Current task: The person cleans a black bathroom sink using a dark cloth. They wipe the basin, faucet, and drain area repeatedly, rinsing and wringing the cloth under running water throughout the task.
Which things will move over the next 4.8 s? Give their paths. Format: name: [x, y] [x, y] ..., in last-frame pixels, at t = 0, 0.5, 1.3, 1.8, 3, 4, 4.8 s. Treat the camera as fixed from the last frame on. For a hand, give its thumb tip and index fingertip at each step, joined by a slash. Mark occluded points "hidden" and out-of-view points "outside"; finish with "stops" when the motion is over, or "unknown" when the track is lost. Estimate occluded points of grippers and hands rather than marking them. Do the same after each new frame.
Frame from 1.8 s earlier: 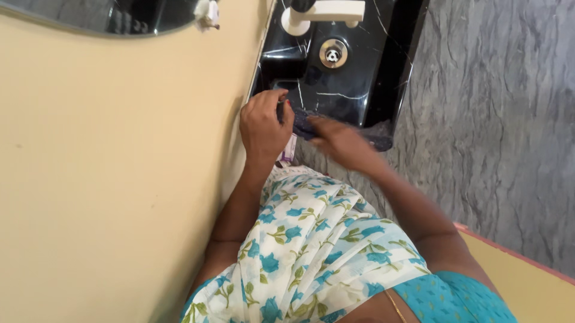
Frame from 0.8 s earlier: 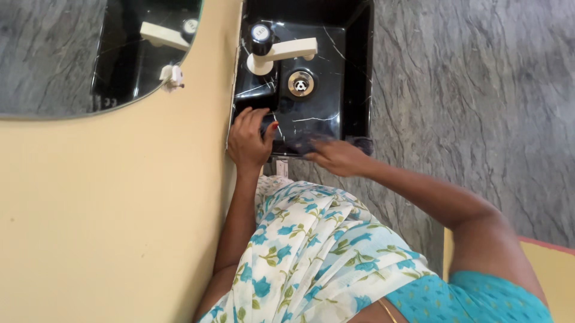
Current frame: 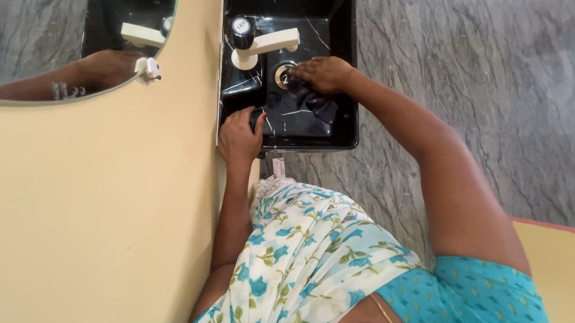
dark cleaning cloth: [314, 99] [297, 85] [276, 11] [284, 42] [291, 69] [293, 60] [289, 57]
left hand: [264, 114]/[252, 107] [266, 110]/[252, 105] [231, 62]/[227, 46] [219, 63]/[223, 51] [242, 36]/[233, 11] [245, 44]/[238, 19] [215, 55]/[217, 45]
right hand: [304, 80]/[289, 63] [268, 81]/[267, 69] [259, 43]/[251, 16] [230, 34]/[235, 28] [262, 69]/[262, 47] [286, 21]/[290, 43] [231, 47]/[242, 44]

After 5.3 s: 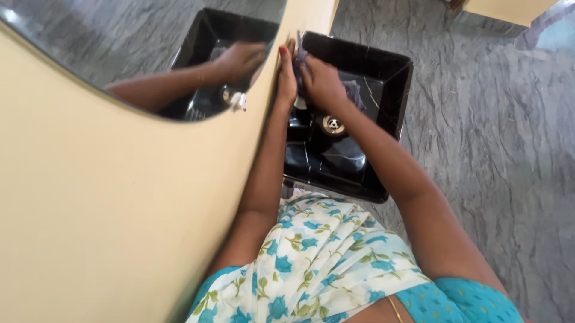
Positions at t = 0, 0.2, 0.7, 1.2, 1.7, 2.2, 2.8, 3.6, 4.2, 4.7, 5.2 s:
dark cleaning cloth: [349, 92] [342, 83] [311, 70] [334, 75] [340, 106] [357, 75] [315, 97] [330, 72] [317, 87] [317, 84] [318, 93]
left hand: [281, 50]/[289, 38] [282, 53]/[292, 40] [292, 50]/[295, 35] [324, 65]/[314, 48] [328, 69]/[317, 50] [287, 50]/[310, 46] [285, 59]/[298, 32] [295, 58]/[307, 36] [294, 53]/[311, 39] [293, 60]/[310, 41] [290, 54]/[311, 44]
right hand: [303, 69]/[301, 62] [302, 93]/[301, 84] [308, 56]/[317, 64] [321, 96]/[325, 84] [340, 90]/[336, 86] [337, 93]/[342, 79] [283, 61]/[290, 61] [294, 65]/[297, 50] [283, 126]/[282, 111] [287, 124]/[293, 118] [289, 128]/[291, 122]

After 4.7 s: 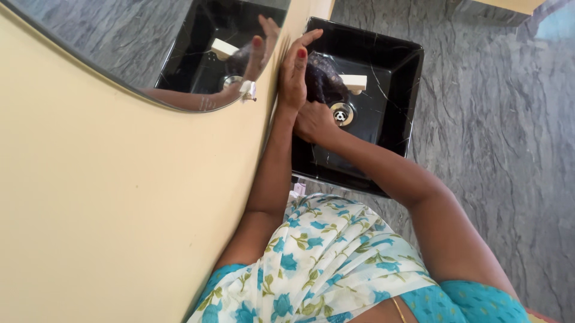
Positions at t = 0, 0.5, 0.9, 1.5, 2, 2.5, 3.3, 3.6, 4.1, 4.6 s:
dark cleaning cloth: [323, 80] [324, 89] [317, 82] [315, 80] [323, 68] [353, 62] [332, 102] [349, 96] [365, 87] [360, 90]
left hand: [300, 56]/[317, 37] [297, 50]/[317, 39] [290, 51]/[312, 35] [292, 53]/[308, 30] [301, 49]/[313, 30] [302, 49]/[315, 35] [321, 54]/[328, 45] stops
right hand: [293, 121]/[299, 116] [295, 126]/[296, 119] [311, 118]/[302, 99] [302, 52]/[305, 57] [323, 85]/[327, 71] [366, 57]/[371, 58] [332, 79]/[339, 80] [331, 60]/[332, 64] [328, 89]/[332, 65] [338, 72]/[334, 78]

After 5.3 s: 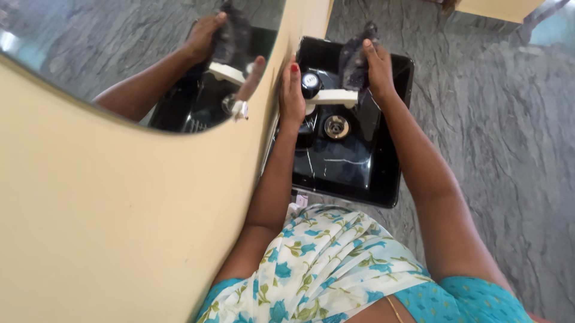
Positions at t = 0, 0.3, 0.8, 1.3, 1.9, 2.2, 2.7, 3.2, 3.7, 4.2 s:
dark cleaning cloth: [356, 63] [339, 54] [316, 41] [321, 72] [320, 65] [320, 61] [330, 62] [341, 62] [324, 54] hidden
left hand: [293, 68]/[293, 57] [299, 62]/[296, 52] [326, 67]/[313, 49] [327, 72]/[313, 52] [326, 76]/[311, 56] [325, 78]/[308, 59] [337, 85]/[330, 62] [337, 85]/[330, 62] [338, 87]/[331, 64] [342, 88]/[335, 66]
right hand: [368, 42]/[360, 55] [321, 82]/[316, 86] [319, 54]/[315, 42] [332, 86]/[328, 81] [331, 83]/[314, 71] [330, 62]/[322, 58] [346, 101]/[338, 94] [351, 67]/[351, 67] [333, 65]/[328, 66] [371, 105]/[363, 90]

